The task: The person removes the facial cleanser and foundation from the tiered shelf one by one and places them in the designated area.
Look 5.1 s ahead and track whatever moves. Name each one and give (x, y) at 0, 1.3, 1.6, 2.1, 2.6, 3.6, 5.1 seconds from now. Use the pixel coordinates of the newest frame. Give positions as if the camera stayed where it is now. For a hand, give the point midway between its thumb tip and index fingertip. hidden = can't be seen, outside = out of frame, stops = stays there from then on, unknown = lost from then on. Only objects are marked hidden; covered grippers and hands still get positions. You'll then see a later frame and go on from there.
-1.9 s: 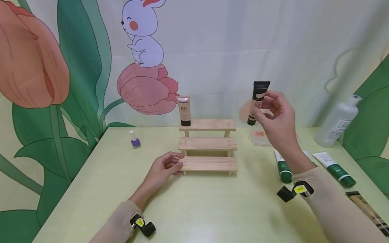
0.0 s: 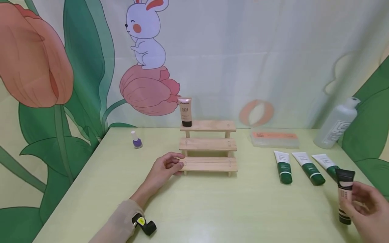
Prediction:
black and beige foundation tube: (345, 196) (330, 211) (331, 211) (330, 208) stops
right hand: (332, 182) (319, 199) (322, 195) (327, 179) (289, 136) (212, 107) (188, 109)

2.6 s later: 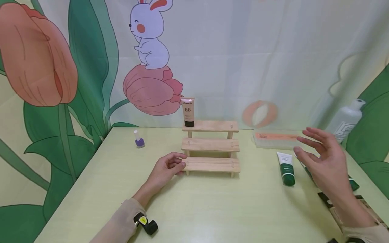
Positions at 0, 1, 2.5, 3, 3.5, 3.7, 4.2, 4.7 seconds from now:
pink BB cream tube: (188, 112) (188, 112) (191, 111) (212, 106) (244, 110) (260, 114) (292, 129) (307, 160)
right hand: (292, 138) (214, 107) (191, 109) (211, 104) (240, 108) (254, 111) (285, 125) (299, 152)

